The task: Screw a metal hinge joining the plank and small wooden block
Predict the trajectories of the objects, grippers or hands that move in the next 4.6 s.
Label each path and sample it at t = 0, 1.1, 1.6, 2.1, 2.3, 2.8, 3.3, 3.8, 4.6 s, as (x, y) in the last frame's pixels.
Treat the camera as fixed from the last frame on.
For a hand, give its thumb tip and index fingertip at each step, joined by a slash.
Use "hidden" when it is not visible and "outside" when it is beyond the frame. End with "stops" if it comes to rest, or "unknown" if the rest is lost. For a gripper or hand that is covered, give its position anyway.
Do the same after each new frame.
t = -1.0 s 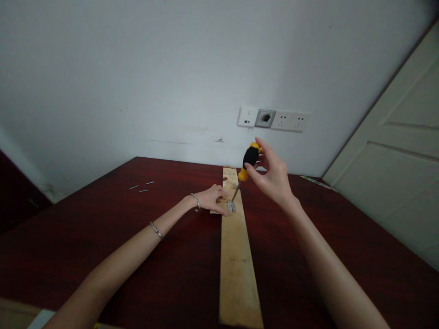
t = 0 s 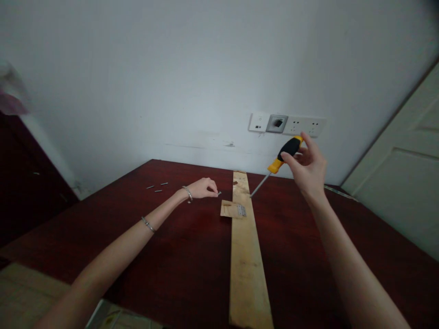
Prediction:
yellow and black screwdriver: (280, 161) (247, 192) (247, 193) (248, 194) (247, 192) (247, 192) (247, 191) (247, 191) (192, 194)
small wooden block: (230, 209) (230, 209) (230, 209) (230, 209) (230, 209) (231, 212) (234, 212) (234, 212) (149, 188)
metal hinge: (241, 210) (241, 210) (241, 210) (241, 210) (241, 210) (241, 210) (243, 212) (242, 212) (157, 185)
silver screw: (219, 194) hidden hidden (146, 201) stops
left hand: (217, 195)/(217, 197) (153, 202)/(149, 200) (149, 203)/(147, 202) unknown
right hand: (280, 155)/(298, 134) (241, 185)/(240, 181) (242, 188)/(240, 183) (242, 190)/(241, 184) (242, 191)/(240, 184) (244, 192)/(242, 187) (245, 192)/(242, 188) (244, 192)/(242, 188) (191, 191)/(193, 191)

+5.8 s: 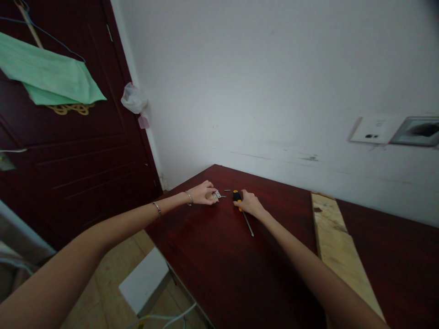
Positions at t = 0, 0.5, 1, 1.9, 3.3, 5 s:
long wooden plank: (340, 253) (340, 253) (340, 253) (340, 253) (340, 253) (304, 189)
small wooden block: (211, 196) (221, 193) (218, 181) (196, 186) stops
metal hinge: (217, 195) (228, 192) (235, 188) (214, 221) stops
left hand: (214, 203)/(217, 193) (225, 200)/(227, 190) (219, 188)/(222, 176) (202, 185)/(198, 181) (236, 187)/(240, 175) (262, 184)/(279, 171)
right hand: (235, 202)/(241, 193) (227, 188)/(227, 189) (236, 187)/(235, 188) (214, 218)/(214, 220) (260, 214)/(256, 213) (335, 246)/(330, 232)

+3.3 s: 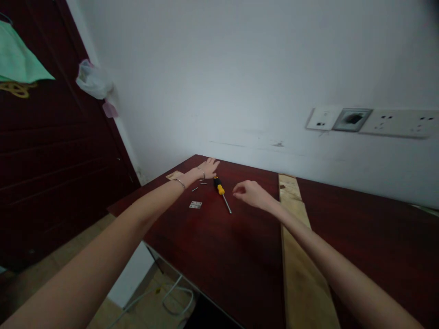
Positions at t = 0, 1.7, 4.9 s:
long wooden plank: (298, 239) (274, 170) (217, 166)
left hand: (216, 175)/(219, 163) (239, 169)/(252, 156) unknown
right hand: (236, 194)/(233, 194) (293, 212)/(290, 203) (288, 198)/(284, 192)

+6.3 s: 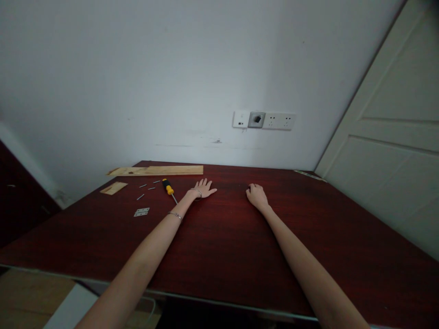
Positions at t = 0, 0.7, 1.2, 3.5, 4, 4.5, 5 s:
long wooden plank: (159, 170) (159, 170) (159, 170) (172, 158) (199, 165) (224, 200) (235, 211)
right hand: (248, 189)/(249, 188) (249, 190)/(249, 188) (249, 190)/(249, 188) (203, 173)/(204, 166) (225, 200)/(232, 182) (231, 256)/(254, 236) (229, 265)/(253, 250)

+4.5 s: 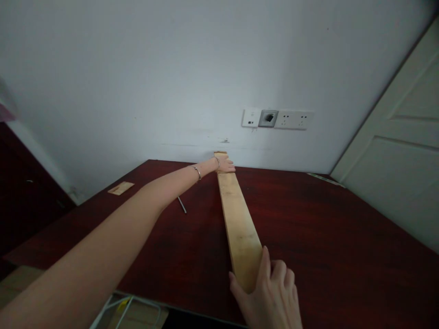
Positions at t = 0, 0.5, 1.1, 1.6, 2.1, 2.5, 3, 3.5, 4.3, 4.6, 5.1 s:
long wooden plank: (235, 210) (246, 223) (247, 224) (246, 218) stops
left hand: (225, 169)/(231, 172) (240, 181)/(246, 187) (242, 183)/(247, 189) (242, 182)/(247, 187) (241, 181)/(247, 185) (241, 180)/(246, 184) (239, 177)/(247, 179) (194, 167)/(204, 159) (90, 193)/(109, 180) (95, 198)/(114, 183) (104, 199)/(128, 186)
right hand: (241, 270)/(267, 249) (238, 279)/(264, 264) (237, 276)/(262, 261) (236, 270)/(262, 256) (237, 263)/(263, 249) (237, 258)/(260, 245) (230, 258)/(258, 246) (243, 225)/(246, 203) (130, 196)/(139, 179) (118, 198)/(135, 178) (115, 200)/(130, 181)

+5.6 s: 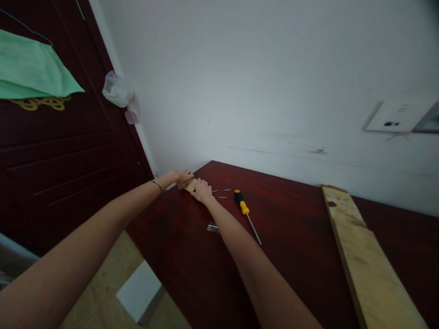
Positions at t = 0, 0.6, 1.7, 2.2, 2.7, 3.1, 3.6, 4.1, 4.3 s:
small wooden block: (191, 185) (228, 180) (337, 209) (347, 203) (326, 201) (310, 223) (318, 234) stops
left hand: (182, 188)/(192, 181) (214, 185)/(228, 173) (300, 199)/(324, 180) (344, 219)/(332, 194) (319, 215)/(322, 192) (297, 230)/(313, 217) (308, 244)/(319, 227) stops
right hand: (190, 192)/(199, 179) (229, 191)/(236, 169) (336, 225)/(364, 200) (339, 221)/(371, 194) (340, 221)/(355, 198) (360, 242)/(352, 220) (357, 249)/(349, 223) stops

